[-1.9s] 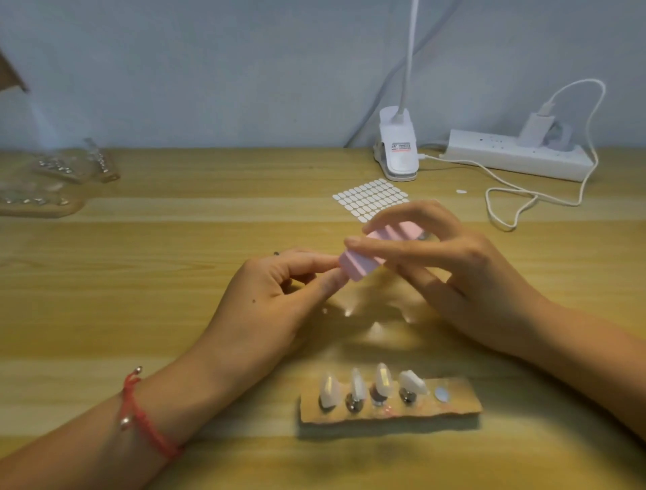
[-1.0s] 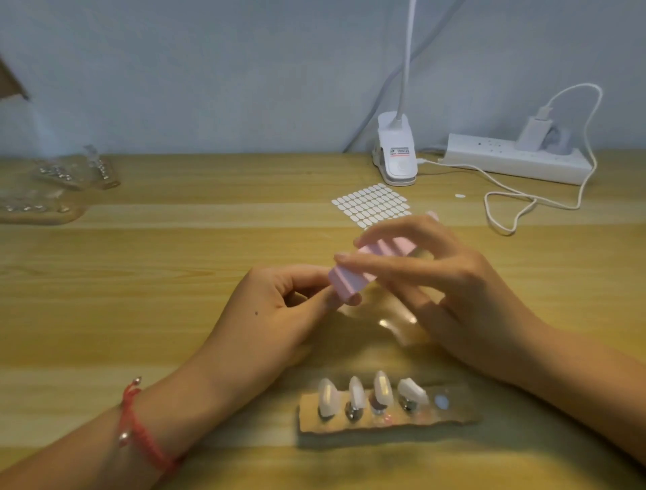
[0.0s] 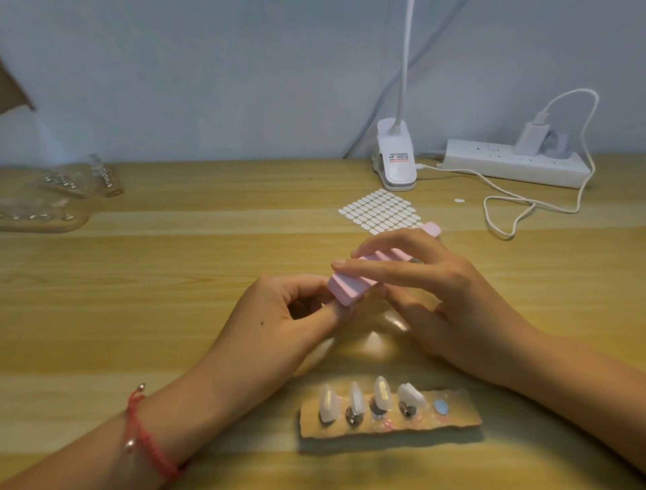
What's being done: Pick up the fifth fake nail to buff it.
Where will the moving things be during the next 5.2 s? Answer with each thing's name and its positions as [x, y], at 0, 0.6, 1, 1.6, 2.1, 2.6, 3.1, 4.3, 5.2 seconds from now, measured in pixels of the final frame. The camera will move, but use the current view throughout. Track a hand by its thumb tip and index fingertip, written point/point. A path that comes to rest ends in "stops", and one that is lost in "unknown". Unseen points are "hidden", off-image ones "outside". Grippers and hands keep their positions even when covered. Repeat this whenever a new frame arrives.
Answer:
pink nail buffer block: [382, 259] [384, 259] [385, 257] [386, 257] [396, 248] [400, 245] [390, 257] [433, 272] [432, 276]
fake nail on small metal holder: hidden hidden hidden hidden hidden [353, 291] [350, 297] [359, 292] [364, 302]
left hand: [366, 297]/[362, 308] [362, 300]/[366, 307] [364, 300]/[368, 305] [369, 296]/[366, 307] [370, 298]/[369, 295] [375, 298]/[370, 289] [367, 294]/[366, 301] [360, 302]/[372, 296] [368, 307]/[377, 303]
right hand: [386, 283]/[339, 267] [390, 290]/[338, 268] [386, 282]/[338, 267] [385, 279]/[343, 264] [391, 269]/[353, 248] [394, 265]/[355, 241] [387, 275]/[343, 254] [390, 270]/[352, 275] [382, 278]/[350, 285]

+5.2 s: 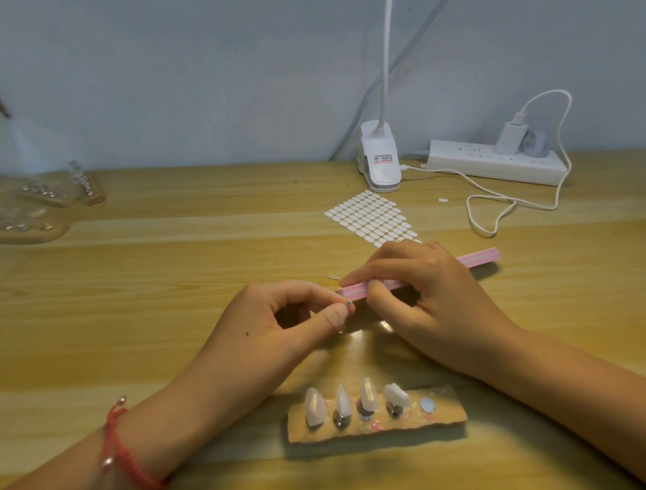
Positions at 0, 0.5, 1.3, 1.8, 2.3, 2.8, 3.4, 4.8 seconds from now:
fake nail on small metal holder: [349, 304] [354, 310] [355, 311] [355, 312] [354, 312] [354, 312] [355, 313] [360, 321]
left hand: [352, 309]/[362, 304] [358, 315]/[367, 309] [360, 317]/[369, 311] [359, 317]/[370, 311] [359, 319]/[370, 314] [359, 320]/[371, 312] [360, 321]/[371, 314] [361, 328]/[370, 320]

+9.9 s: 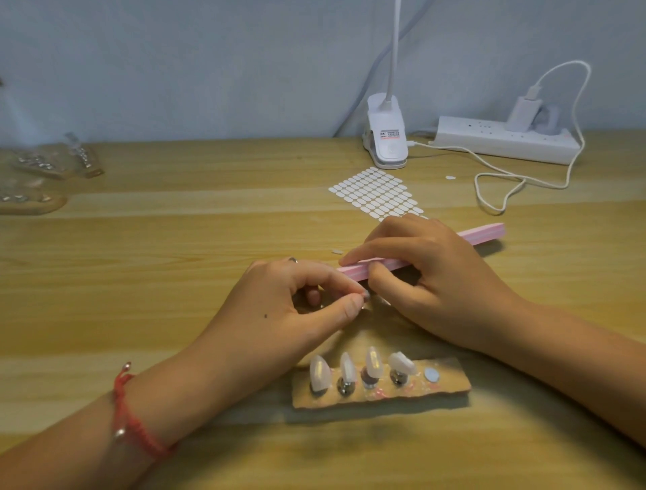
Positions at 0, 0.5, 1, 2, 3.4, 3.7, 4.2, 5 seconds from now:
pink nail buffer block: [420, 253] [420, 253] [420, 253] [420, 252] [443, 230] [515, 255] [472, 270] [392, 272]
fake nail on small metal holder: [365, 297] [366, 297] [365, 298] [283, 192] [312, 258] [309, 248] [318, 258] [318, 263]
left hand: [369, 305]/[379, 287] [366, 305]/[377, 292] [366, 305]/[378, 290] [287, 207]/[293, 198] [324, 270]/[327, 266] [324, 261]/[328, 251] [334, 274]/[340, 253] [328, 272]/[324, 267]
right hand: [369, 261]/[335, 263] [369, 266]/[338, 264] [368, 264]/[337, 263] [368, 264]/[338, 264] [380, 237]/[347, 214] [457, 261]/[425, 235] [437, 281]/[411, 249] [352, 272]/[331, 251]

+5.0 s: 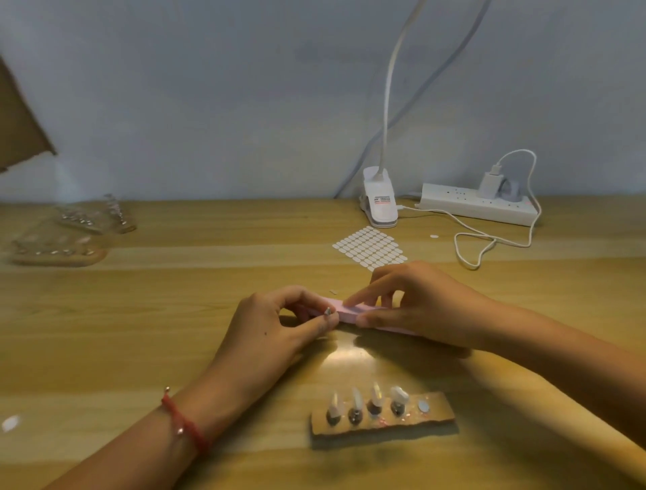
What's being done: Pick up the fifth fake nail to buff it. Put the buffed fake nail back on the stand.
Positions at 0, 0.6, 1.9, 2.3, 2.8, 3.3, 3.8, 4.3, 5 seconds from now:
pink nail buffer block: [389, 319] [442, 320] [399, 324] [417, 307] [422, 304] [430, 305] [436, 322] [440, 328] [440, 330]
fake nail on small metal holder: [329, 312] [337, 325] hidden [353, 311] [349, 302] [329, 291] [348, 330] [354, 341] [350, 340]
left hand: [337, 319]/[334, 315] [348, 339]/[345, 328] [352, 318]/[358, 305] [352, 320]/[359, 310] [349, 311]/[355, 298] [336, 300]/[340, 295] [356, 339]/[353, 333] [366, 358]/[367, 322] [355, 330]/[357, 307]
right hand: [356, 319]/[338, 301] [432, 329]/[405, 306] [406, 326]/[386, 292] [412, 314]/[396, 280] [415, 312]/[398, 274] [424, 312]/[407, 284] [421, 326]/[395, 309] [417, 330]/[392, 313] [420, 332]/[394, 316]

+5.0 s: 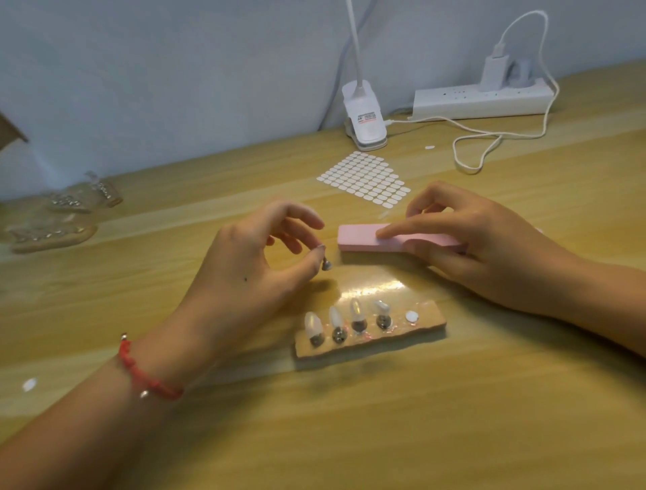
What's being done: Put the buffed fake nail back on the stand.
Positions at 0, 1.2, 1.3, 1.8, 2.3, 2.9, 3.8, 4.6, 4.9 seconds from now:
left hand: [331, 253]/[328, 229] [344, 280]/[343, 249] [343, 276]/[342, 246] [341, 278]/[346, 258] [342, 277]/[346, 263] [351, 270]/[349, 266] [354, 282]/[352, 277] [346, 285]/[352, 280] [347, 284]/[353, 280]

